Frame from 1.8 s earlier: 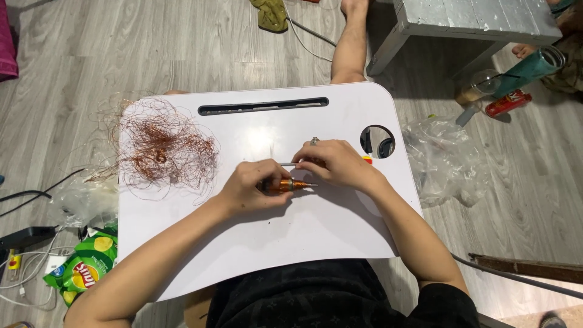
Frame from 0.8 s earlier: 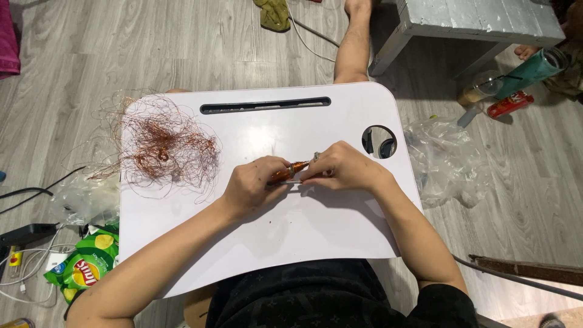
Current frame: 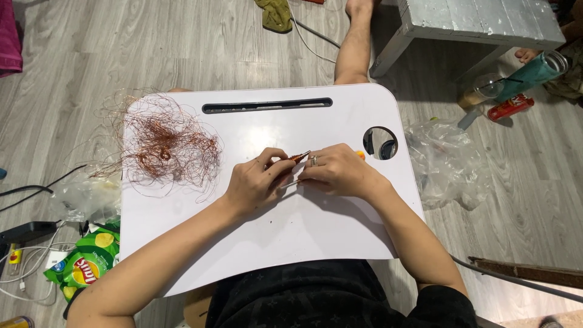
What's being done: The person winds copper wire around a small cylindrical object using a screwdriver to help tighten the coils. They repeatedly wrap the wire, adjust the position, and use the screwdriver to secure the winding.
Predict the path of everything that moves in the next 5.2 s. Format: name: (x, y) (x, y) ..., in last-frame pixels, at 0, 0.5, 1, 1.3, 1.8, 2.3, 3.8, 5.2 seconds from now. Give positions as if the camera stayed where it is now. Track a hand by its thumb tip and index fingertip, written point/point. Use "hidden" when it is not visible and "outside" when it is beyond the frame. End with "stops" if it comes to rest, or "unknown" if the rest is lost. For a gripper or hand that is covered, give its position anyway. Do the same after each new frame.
small copper-wound motor rotor: (282, 166) (282, 166) (293, 185) (290, 182) (291, 173) (292, 172) (290, 178) (290, 177)
yellow and red screwdriver: (321, 170) (322, 164) (310, 158) (313, 156) (312, 157) (311, 159) (318, 165) (319, 169)
left hand: (290, 172)/(293, 165) (287, 170)/(284, 166) (297, 192)/(303, 192) (295, 185)/(293, 184) (295, 180)/(293, 173) (291, 177)/(292, 166) (286, 183)/(287, 171) (285, 182)/(287, 168)
right hand: (300, 175)/(307, 180) (302, 172)/(304, 166) (292, 167)/(312, 155) (294, 163)/(314, 152) (297, 161)/(313, 153) (321, 169)/(316, 152) (320, 175)/(317, 155) (325, 176)/(322, 159)

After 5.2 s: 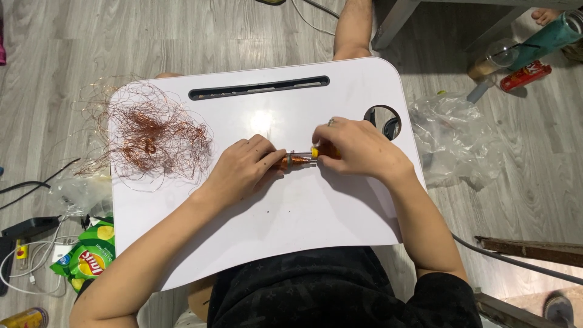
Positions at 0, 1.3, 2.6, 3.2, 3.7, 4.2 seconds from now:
yellow and red screwdriver: (316, 152) (315, 140) stops
right hand: (323, 159)/(320, 141) (319, 144)/(319, 139) (323, 144)/(319, 139) stops

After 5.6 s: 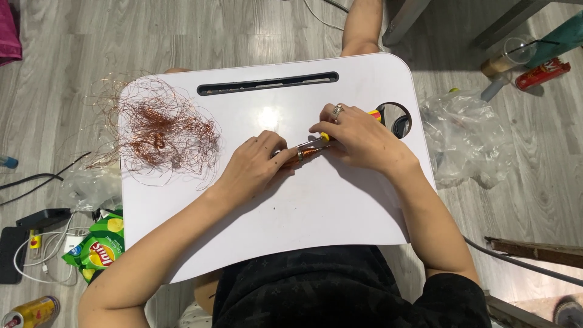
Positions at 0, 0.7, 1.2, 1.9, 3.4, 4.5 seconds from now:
left hand: (293, 167)/(294, 151) (292, 160)/(292, 148) (292, 161)/(292, 151) (287, 156)/(291, 142) (293, 160)/(291, 147) (288, 161)/(287, 143)
right hand: (329, 149)/(321, 134) (331, 136)/(323, 130) (332, 143)/(325, 134) (329, 145)/(321, 136) stops

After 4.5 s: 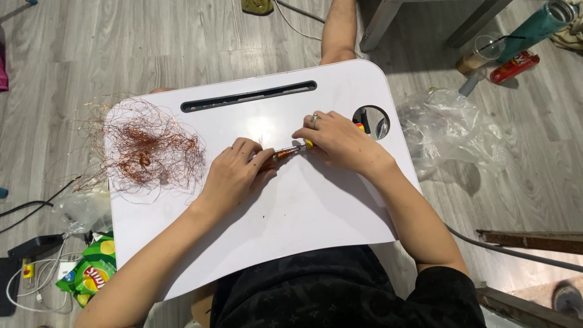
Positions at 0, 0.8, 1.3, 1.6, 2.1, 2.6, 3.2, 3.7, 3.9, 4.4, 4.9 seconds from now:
small copper-wound motor rotor: (275, 158) (277, 164) (278, 162) (277, 163) (271, 153) (255, 142) (249, 141) (272, 168) (277, 173) (289, 181) (270, 155)
yellow and red screwdriver: (310, 143) (312, 139) (317, 127) (309, 135) stops
left hand: (274, 168)/(271, 151) (276, 174)/(274, 159) (276, 170)/(280, 154) (280, 168)/(288, 152) (272, 160)/(276, 140) (260, 144)/(261, 126) (255, 143)/(256, 124) (279, 176)/(282, 157) (282, 181)/(286, 162) (292, 186)/(299, 172) (279, 160)/(276, 145)
right hand: (311, 149)/(302, 139) (313, 142)/(313, 138) (318, 134)/(318, 128) (307, 142)/(292, 138) (284, 159)/(285, 156) (274, 176)/(278, 182) (291, 166)/(287, 169) (297, 140)/(284, 143) (295, 143)/(282, 145) (297, 138)/(279, 145) (285, 148)/(279, 152)

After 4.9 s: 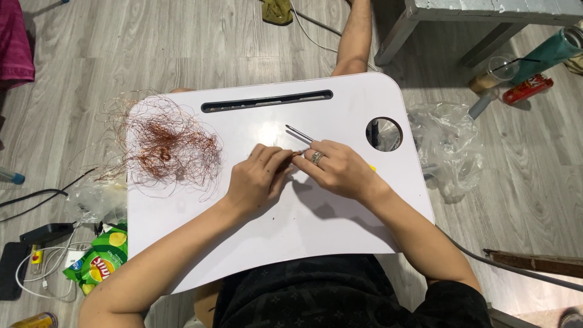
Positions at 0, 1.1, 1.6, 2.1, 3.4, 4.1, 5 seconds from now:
small copper-wound motor rotor: (285, 160) (287, 165) (292, 168) (294, 173) (275, 158) (278, 158) (283, 171)
left hand: (293, 165)/(292, 151) (291, 169)/(295, 153) (296, 174)/(303, 160) (302, 176)/(307, 170) (288, 161)/(281, 148) (287, 161)/(293, 142) (293, 176)/(294, 163)
right hand: (302, 155)/(295, 158) (301, 160)/(298, 157) (300, 151)/(302, 151) (301, 155)/(307, 158) (293, 163)/(291, 136) (297, 174)/(296, 181) (305, 169)/(303, 173)

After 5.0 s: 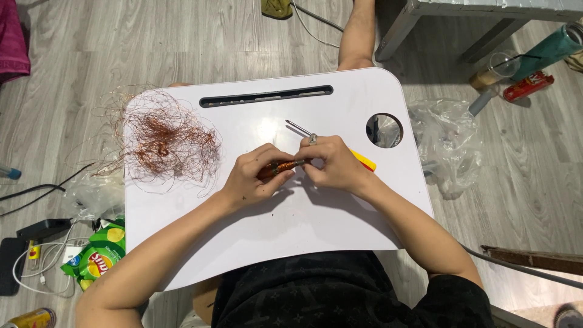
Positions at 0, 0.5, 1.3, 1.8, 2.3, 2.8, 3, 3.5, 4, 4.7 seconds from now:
small copper-wound motor rotor: (281, 167) (287, 184) (287, 179) (291, 180) (285, 172) (281, 174) (280, 173) (278, 176) (277, 173) (281, 175)
left hand: (291, 172)/(293, 159) (300, 187)/(294, 179) (295, 179)/(289, 174) (302, 181)/(294, 177) (298, 172)/(292, 167) (297, 173)/(293, 170) (297, 171)/(290, 170) (295, 180)/(289, 172) (294, 177)/(291, 171) (296, 177)/(294, 172)

